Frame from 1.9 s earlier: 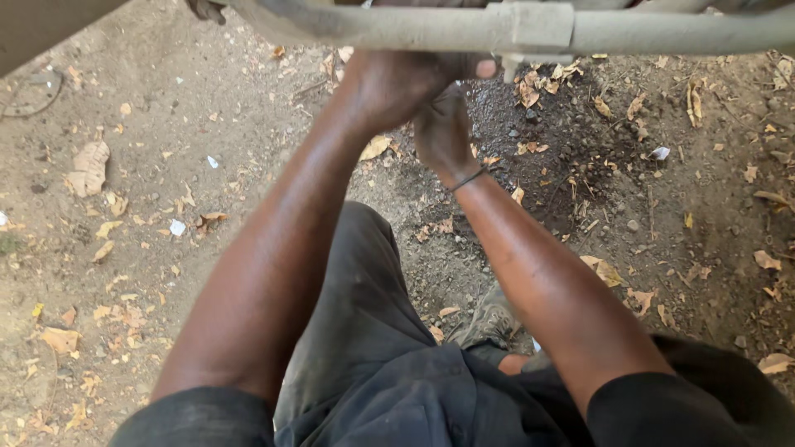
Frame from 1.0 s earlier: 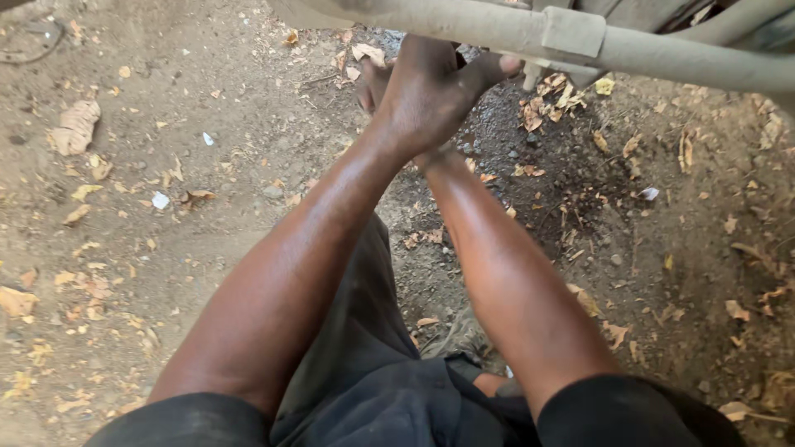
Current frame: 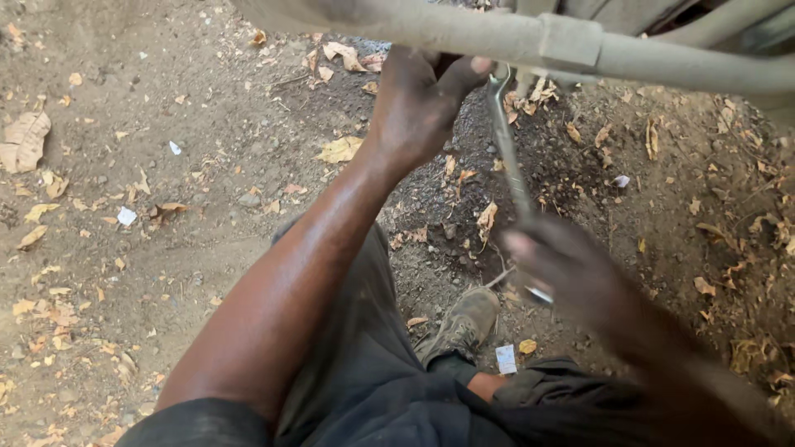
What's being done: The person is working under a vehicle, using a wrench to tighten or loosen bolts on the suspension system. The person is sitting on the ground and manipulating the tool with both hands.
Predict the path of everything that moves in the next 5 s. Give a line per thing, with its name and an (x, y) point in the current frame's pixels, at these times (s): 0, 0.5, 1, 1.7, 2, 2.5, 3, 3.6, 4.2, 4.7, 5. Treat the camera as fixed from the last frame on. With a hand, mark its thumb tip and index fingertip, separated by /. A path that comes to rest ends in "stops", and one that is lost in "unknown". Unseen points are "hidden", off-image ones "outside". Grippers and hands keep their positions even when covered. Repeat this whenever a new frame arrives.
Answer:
long silver ring wrench: (512, 174) (498, 183) (512, 180) (531, 175) (498, 180) (466, 147) (434, 115) (450, 149) (442, 137) (435, 125) (503, 173)
left hand: (481, 70)/(478, 75) (503, 88)/(498, 12) (494, 68)/(486, 51) (478, 53)/(470, 66) (496, 75)/(488, 29) (494, 78)/(493, 6) (478, 51)/(470, 36) (479, 86)/(464, 54) (497, 74)/(481, 7) (478, 37)/(470, 26) (470, 56)/(458, 46)
right hand: (511, 233)/(512, 249) (475, 225)/(474, 245) (396, 99)/(384, 125) (525, 253)/(531, 256) (496, 238)/(506, 262) (378, 109)/(370, 127) (435, 107)/(406, 159) (421, 190)/(421, 209) (380, 115)/(365, 130) (388, 132)/(400, 176) (516, 235)/(522, 273)

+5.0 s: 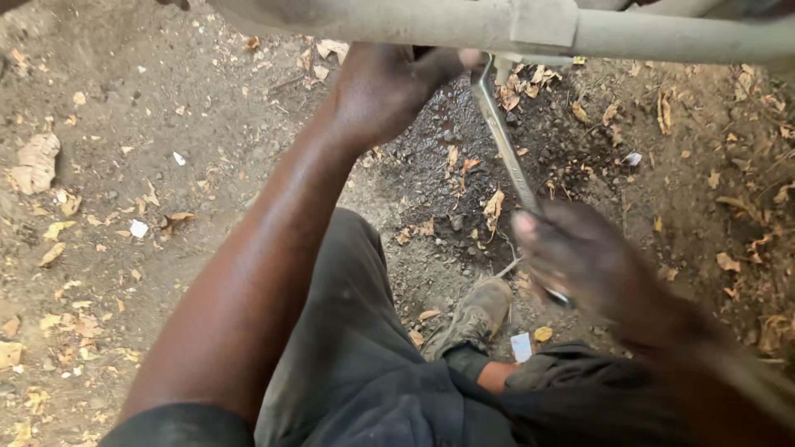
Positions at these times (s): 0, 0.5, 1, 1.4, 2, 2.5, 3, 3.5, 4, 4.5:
long silver ring wrench: (514, 171) (468, 130) (427, 93) (523, 166) (469, 126) (431, 98) (478, 161) (532, 178) (446, 128) (447, 128)
left hand: (476, 60)/(464, 49) (484, 76)/(466, 40) (484, 50)/(469, 25) (475, 47)/(467, 47) (489, 78)/(477, 37) (493, 63)/(475, 29) (483, 52)/(485, 6) (478, 54)/(469, 70) (500, 73)/(486, 24) (479, 47)/(467, 40)
right hand: (530, 230)/(537, 266) (371, 115)/(370, 129) (372, 103)/(378, 135) (526, 243)/(540, 263) (380, 111)/(369, 127) (378, 103)/(380, 137) (497, 187)/(477, 228) (534, 252)/(538, 272) (419, 165)/(415, 178) (462, 157)/(436, 193)

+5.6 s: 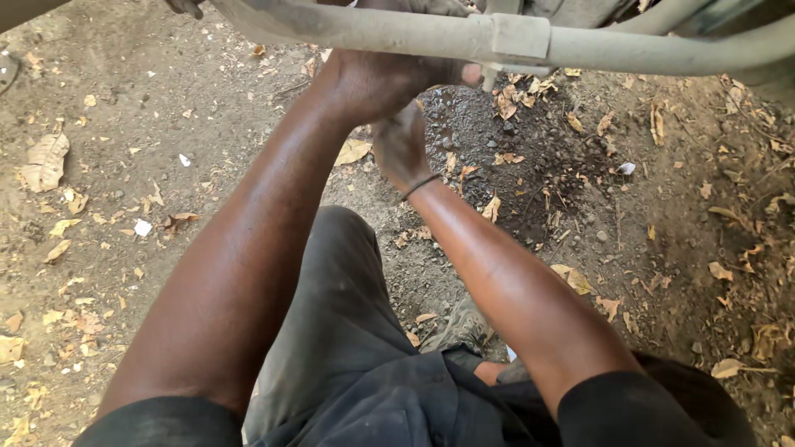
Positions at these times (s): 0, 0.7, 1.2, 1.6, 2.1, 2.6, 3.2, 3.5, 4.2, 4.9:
long silver ring wrench: hidden (479, 167) (462, 167) (428, 127) (481, 165) (459, 162) (428, 143) (433, 137) (455, 165) (426, 131)
left hand: (480, 81)/(464, 39) (471, 50)/(468, 50) (482, 82)/(476, 45) (479, 78)/(472, 48) (467, 60)/(453, 60) (480, 98)/(470, 46) (482, 75)/(480, 46) (477, 71)/(462, 49) (480, 103)/(483, 32) (481, 85)/(473, 51)
right hand: (368, 93)/(369, 125) (455, 210)/(453, 223) (443, 215)/(445, 240) (391, 137)/(382, 162) (468, 200)/(473, 233) (446, 198)/(452, 224) (439, 165)/(403, 188) (437, 152)/(414, 187) (441, 198)/(444, 231) (439, 152)/(412, 179)

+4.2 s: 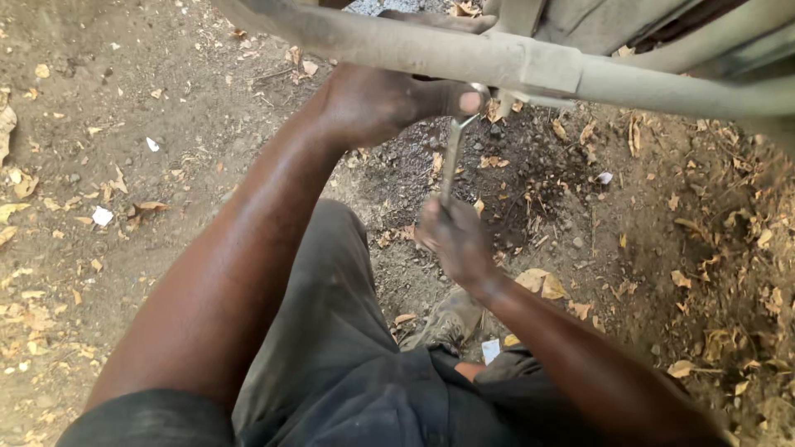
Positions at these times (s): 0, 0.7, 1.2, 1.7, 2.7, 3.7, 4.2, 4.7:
long silver ring wrench: (450, 165) (421, 128) (507, 181) (430, 142) (500, 185) (433, 141) (481, 182) hidden
left hand: (483, 103)/(489, 27) (483, 84)/(476, 46) (480, 56)/(476, 59) (481, 98)/(477, 53) (485, 80)/(467, 76) (476, 67)/(463, 62) (479, 90)/(472, 67) (483, 95)/(475, 50)
right hand: (432, 198)/(433, 232) (433, 151)/(402, 176) (509, 257)/(517, 279) (398, 171)/(392, 186) (506, 252)/(522, 287) (438, 159)/(407, 193) (480, 245)/(477, 265) (383, 119)/(371, 132)

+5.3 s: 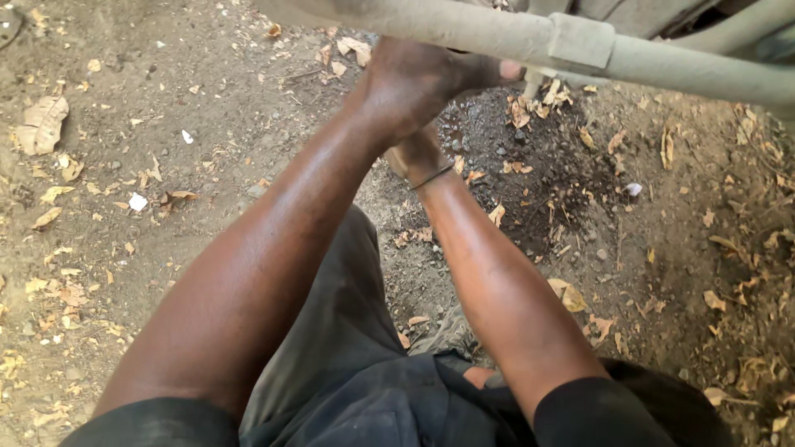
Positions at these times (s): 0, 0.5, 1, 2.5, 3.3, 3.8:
long silver ring wrench: hidden (447, 139) (519, 174) hidden (530, 178) hidden
left hand: (514, 80)/(501, 48) (509, 50)/(512, 63) (505, 97)/(530, 126) (528, 45)/(503, 87) (505, 41)/(548, 63) (496, 49)/(509, 69)
right hand: (368, 99)/(361, 96) (401, 133)/(409, 174) (552, 239)/(536, 270) (384, 114)/(372, 118) (502, 233)/(519, 259) (407, 162)/(405, 176)

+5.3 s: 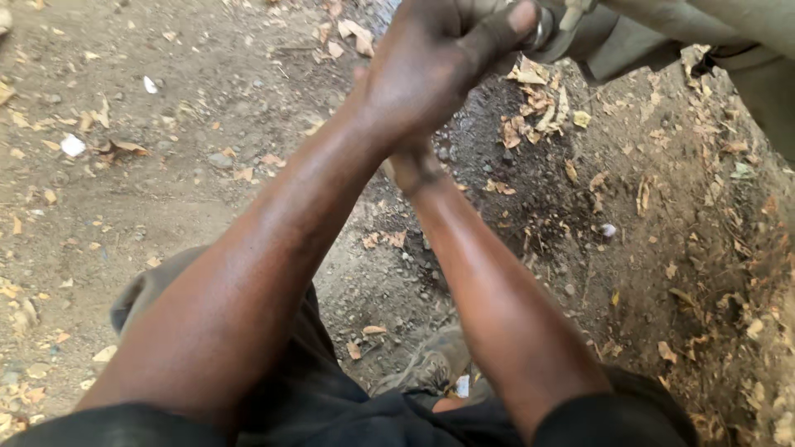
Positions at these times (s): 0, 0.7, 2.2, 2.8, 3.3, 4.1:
long silver ring wrench: hidden (487, 161) (507, 157) hidden hidden hidden
left hand: (524, 14)/(495, 67) (504, 29)/(530, 65) (505, 20)/(541, 60) (510, 28)/(496, 16) (531, 40)/(513, 19) (544, 29)/(492, 84)
right hand: (361, 97)/(361, 104) (453, 222)/(443, 250) (467, 247)/(480, 271) (372, 69)/(356, 94) (382, 18)/(361, 36) (374, 81)/(364, 89)

